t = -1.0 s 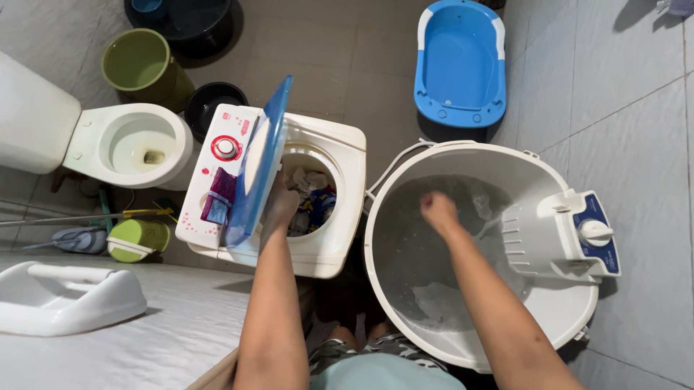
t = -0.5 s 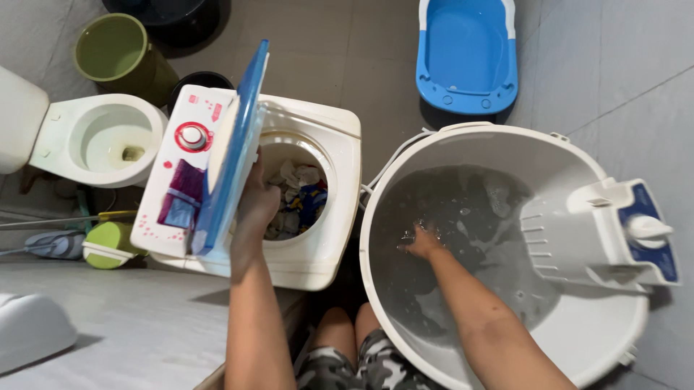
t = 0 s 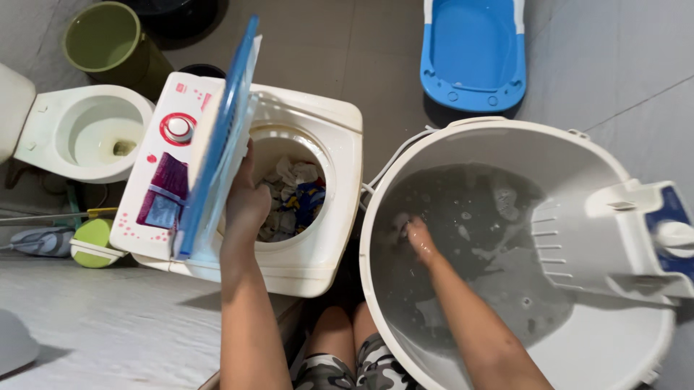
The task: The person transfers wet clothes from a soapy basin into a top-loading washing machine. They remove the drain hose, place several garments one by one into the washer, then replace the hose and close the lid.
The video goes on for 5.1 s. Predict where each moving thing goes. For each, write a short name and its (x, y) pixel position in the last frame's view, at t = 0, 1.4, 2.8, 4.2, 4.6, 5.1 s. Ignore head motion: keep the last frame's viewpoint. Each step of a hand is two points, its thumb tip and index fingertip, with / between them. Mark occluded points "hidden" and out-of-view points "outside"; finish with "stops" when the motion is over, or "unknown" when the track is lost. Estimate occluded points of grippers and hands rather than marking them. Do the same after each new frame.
translucent blue washer lid: (219, 141) (233, 153) (235, 161) (164, 150) (210, 156) (192, 149)
white inner spinner lid: hidden hidden hidden (203, 154) (210, 160) (217, 168)
white perforated plastic disc: (220, 128) (227, 136) (239, 148) (205, 101) (204, 137) (216, 109)
white floral patterned garment: (400, 226) (473, 182) (357, 198) (366, 195) (312, 179) (315, 188)
left hand: (258, 193)/(247, 140) (291, 188)/(259, 145) (301, 188)/(280, 136) (270, 165)/(219, 128) (287, 175)/(260, 124) (280, 166)/(233, 119)
right hand: (405, 221)/(406, 213) outside/(552, 3) (352, 164)/(341, 154) (293, 138)/(327, 127) (219, 105)/(229, 89) (345, 221)/(360, 189)

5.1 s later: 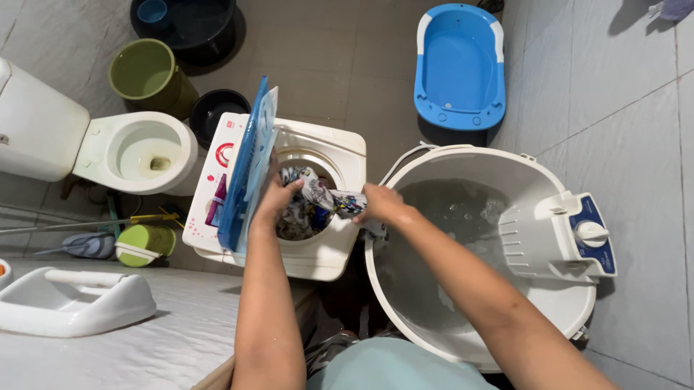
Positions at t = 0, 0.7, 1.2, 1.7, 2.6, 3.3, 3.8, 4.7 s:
translucent blue washer lid: (243, 168) (231, 170) (221, 165) (216, 168) (212, 163) (210, 161) (200, 152) (208, 154)
white inner spinner lid: (260, 182) (257, 179) (255, 176) (242, 192) (253, 174) stops
white perforated plastic disc: (261, 139) (254, 141) (254, 132) (252, 132) (248, 133) (248, 132) (253, 127) (252, 126)
white floral patterned garment: (325, 198) (300, 163) (303, 184) (278, 172) (301, 208) stops
left hand: (307, 181)/(272, 146) (283, 180)/(273, 151) (275, 172)/(271, 153) (252, 165)/(264, 153) (271, 174)/(264, 161) (272, 177)/(258, 158) (274, 180)/(262, 154) (276, 179)/(264, 153)
right hand: (354, 223)/(366, 199) (274, 100)/(277, 104) (276, 140)/(281, 131) (235, 112)/(238, 100) (358, 162)/(352, 153) (423, 234)/(423, 214) (398, 256)/(411, 236) (400, 221)/(403, 220)

